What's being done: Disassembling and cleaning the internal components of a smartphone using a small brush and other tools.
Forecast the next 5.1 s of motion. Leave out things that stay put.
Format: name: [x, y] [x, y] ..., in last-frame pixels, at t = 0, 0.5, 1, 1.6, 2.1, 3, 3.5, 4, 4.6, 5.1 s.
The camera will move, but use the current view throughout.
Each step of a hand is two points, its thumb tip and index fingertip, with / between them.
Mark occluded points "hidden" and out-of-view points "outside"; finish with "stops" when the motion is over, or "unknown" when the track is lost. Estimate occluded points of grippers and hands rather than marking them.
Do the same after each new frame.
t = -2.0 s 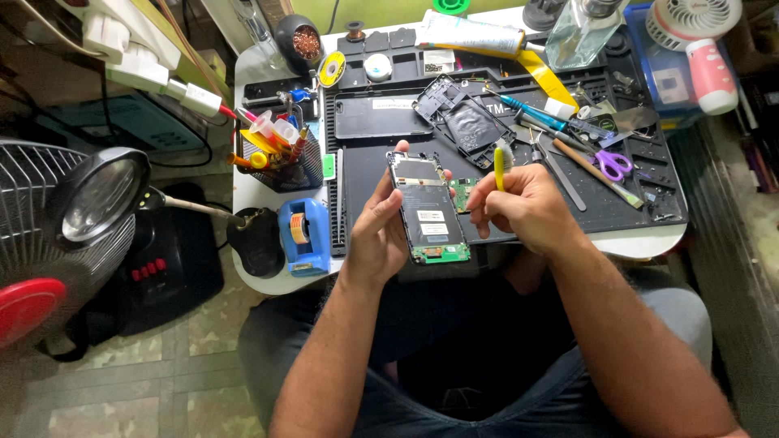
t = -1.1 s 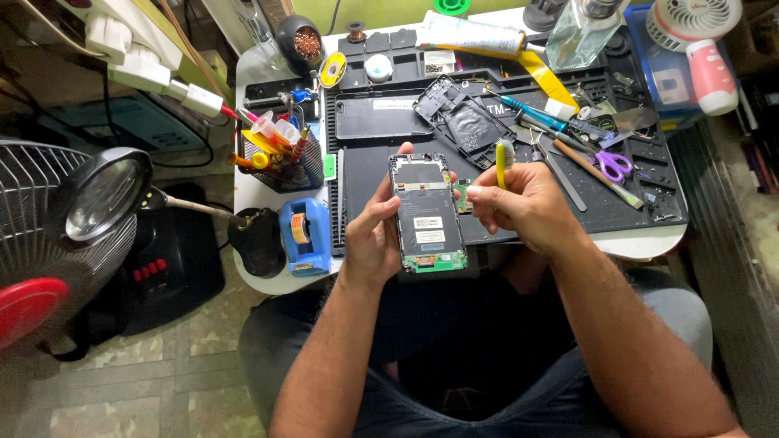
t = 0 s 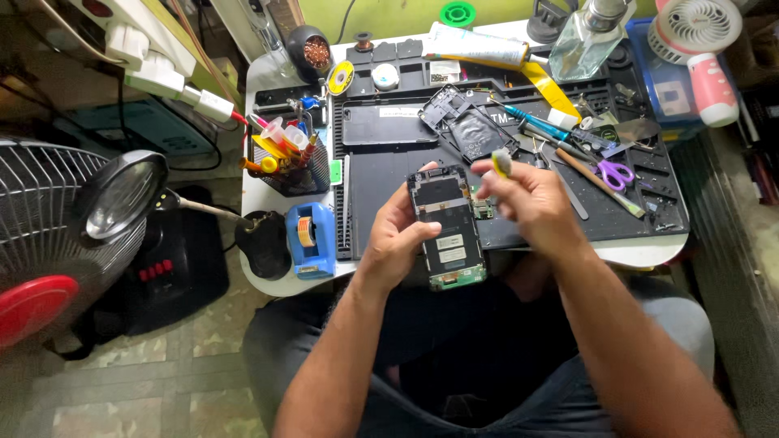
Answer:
yellow toothbrush: [504, 174] [456, 218] [468, 198] [490, 210] [480, 213] [472, 219] [468, 220] [468, 220] [487, 187] [479, 211]
left hand: [437, 226]/[433, 165] [403, 201]/[419, 164] [402, 199]/[421, 165] [411, 204]/[426, 163] [412, 208]/[429, 165] [412, 209]/[431, 164] [411, 210]/[433, 166] [409, 209]/[432, 166] [423, 198]/[432, 169] [443, 213]/[436, 174]
right hand: [485, 170]/[473, 184] [451, 218]/[440, 211] [461, 198]/[459, 191] [455, 225]/[450, 204] [454, 231]/[450, 210] [442, 235]/[436, 211] [442, 238]/[438, 212] [441, 241]/[435, 212] [483, 184]/[476, 171] [464, 206]/[467, 204]

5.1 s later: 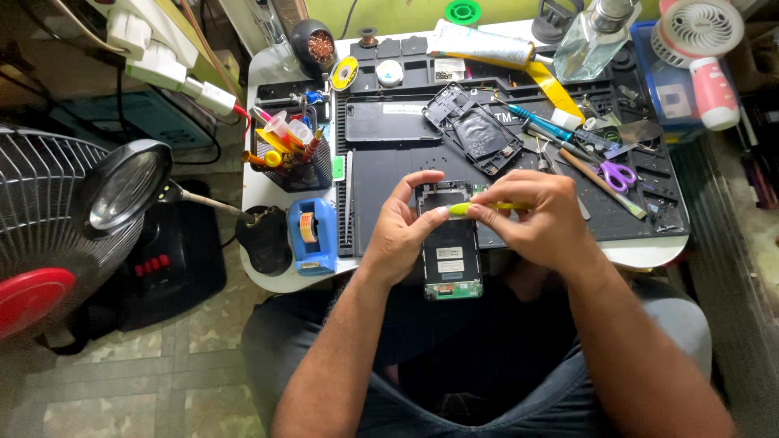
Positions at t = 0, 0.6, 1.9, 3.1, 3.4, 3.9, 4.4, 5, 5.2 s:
opened smartphone chassis: [448, 240] [452, 239] [455, 246] [453, 237] [452, 233] [460, 238] [457, 240] [449, 218] [452, 219]
yellow toothbrush: [483, 208] [495, 187] [465, 219] [517, 169] [507, 185] [483, 221] [477, 220] [522, 166] [512, 155]
left hand: [447, 210]/[440, 171] [450, 217]/[441, 177] [454, 231]/[438, 169] [438, 206]/[425, 154] [433, 206]/[423, 154] [427, 221]/[425, 160] [423, 219]/[425, 163] [424, 178]/[428, 146] [433, 186]/[434, 148]
right hand: [468, 204]/[472, 201] [487, 182]/[490, 181] [457, 216]/[457, 218] [496, 171]/[496, 152] [486, 192]/[482, 171] [451, 234]/[450, 209] [450, 231]/[452, 215] [503, 180]/[499, 165] [501, 177]/[494, 152]

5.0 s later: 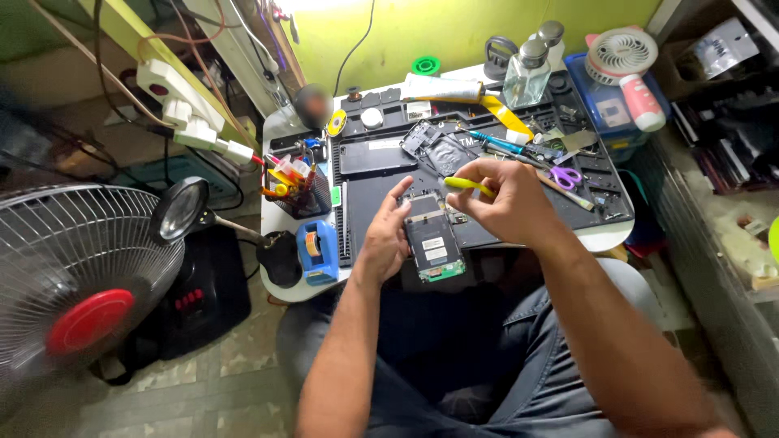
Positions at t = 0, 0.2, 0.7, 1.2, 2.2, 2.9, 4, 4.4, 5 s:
opened smartphone chassis: [432, 236] [433, 236] [429, 225] [420, 233] [407, 224] [414, 210] [435, 233] [442, 234] [447, 229]
yellow toothbrush: [471, 185] [467, 177] [469, 183] [443, 222] [469, 216] [465, 242] [465, 218] [466, 208] [499, 209]
left hand: [405, 203]/[408, 177] [413, 210]/[413, 178] [423, 211]/[422, 171] [406, 216]/[410, 176] [391, 215]/[384, 181] [393, 205]/[384, 167] [443, 242]/[424, 176] [456, 247]/[436, 182] [464, 250]/[432, 178]
right hand: [457, 198]/[453, 186] [459, 196]/[453, 176] [468, 185]/[460, 174] [445, 226]/[433, 219] [449, 239]/[447, 215] [437, 252]/[436, 234] [449, 222]/[447, 208] [452, 208]/[451, 198] [461, 218]/[455, 219]

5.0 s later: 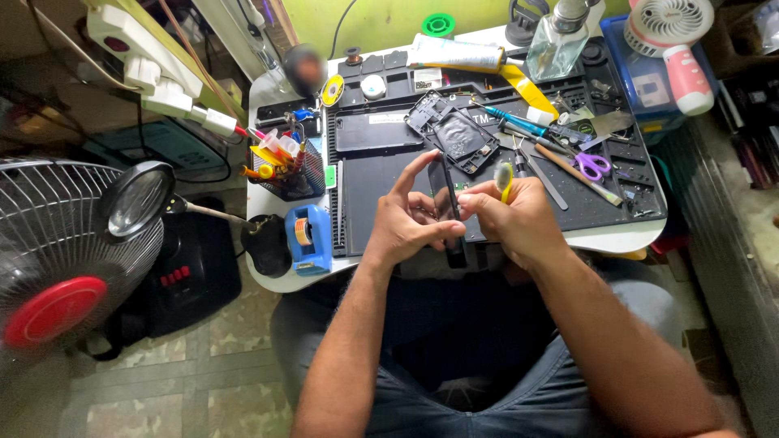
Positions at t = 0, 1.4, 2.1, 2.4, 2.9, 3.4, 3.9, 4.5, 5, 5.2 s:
opened smartphone chassis: [447, 211] [448, 207] [438, 188] [449, 195] [446, 194] [445, 195] [446, 201] stops
yellow toothbrush: [505, 190] [499, 187] [488, 190] [502, 186] stops
left hand: [465, 234]/[433, 153] [461, 226]/[425, 154] [422, 198]/[411, 155] [412, 191]/[428, 166] [416, 195]/[429, 170] [416, 195]/[427, 169] [416, 197]/[426, 174] stops
right hand: [463, 198]/[456, 199] [456, 179]/[453, 204] [434, 219]/[452, 184] [460, 192]/[466, 181] [451, 190]/[450, 176] [446, 189]/[444, 177] [448, 197]/[444, 184] stops

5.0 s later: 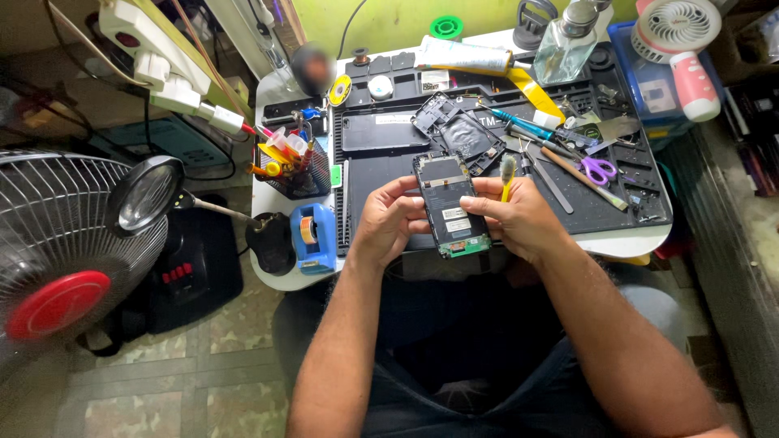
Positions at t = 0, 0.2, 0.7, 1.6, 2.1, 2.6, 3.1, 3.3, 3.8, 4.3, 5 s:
opened smartphone chassis: [453, 204] [452, 205] [452, 206] [450, 209] [451, 214] [454, 214] [452, 213] [452, 213] [453, 215] [446, 200] [438, 220]
yellow toothbrush: [506, 187] [505, 188] [505, 188] [505, 192] [506, 192] [507, 192] [506, 192] [506, 192] [507, 193] [503, 190] [468, 194]
left hand: [424, 199]/[431, 178] [425, 199]/[431, 177] [424, 200]/[430, 177] [412, 191]/[426, 185] [413, 194]/[425, 190] [414, 194]/[425, 191] [415, 195]/[428, 189] [415, 196]/[427, 190] [415, 197]/[427, 192] [440, 207]/[433, 170] [449, 218]/[439, 174]

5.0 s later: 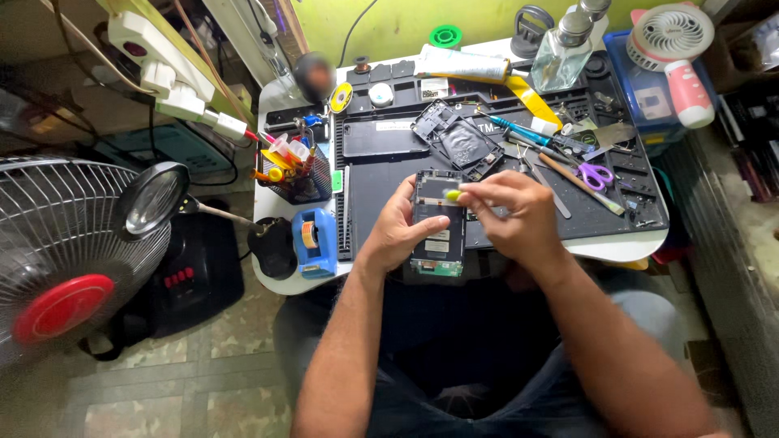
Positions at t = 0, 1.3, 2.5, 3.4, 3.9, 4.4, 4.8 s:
yellow toothbrush: [467, 198] [504, 199] [515, 194] [474, 201] [468, 190] [462, 195] [461, 190]
left hand: [449, 222]/[439, 179] [456, 232]/[456, 181] [454, 238]/[454, 180] [452, 232]/[443, 179] [448, 225]/[440, 176] [448, 227]/[440, 181] [447, 225]/[434, 175]
right hand: [459, 194]/[458, 185] [472, 212]/[463, 179] [485, 196]/[482, 194] [461, 193]/[463, 191] [466, 187]/[468, 187] [457, 192]/[460, 195] [457, 190]/[461, 192]

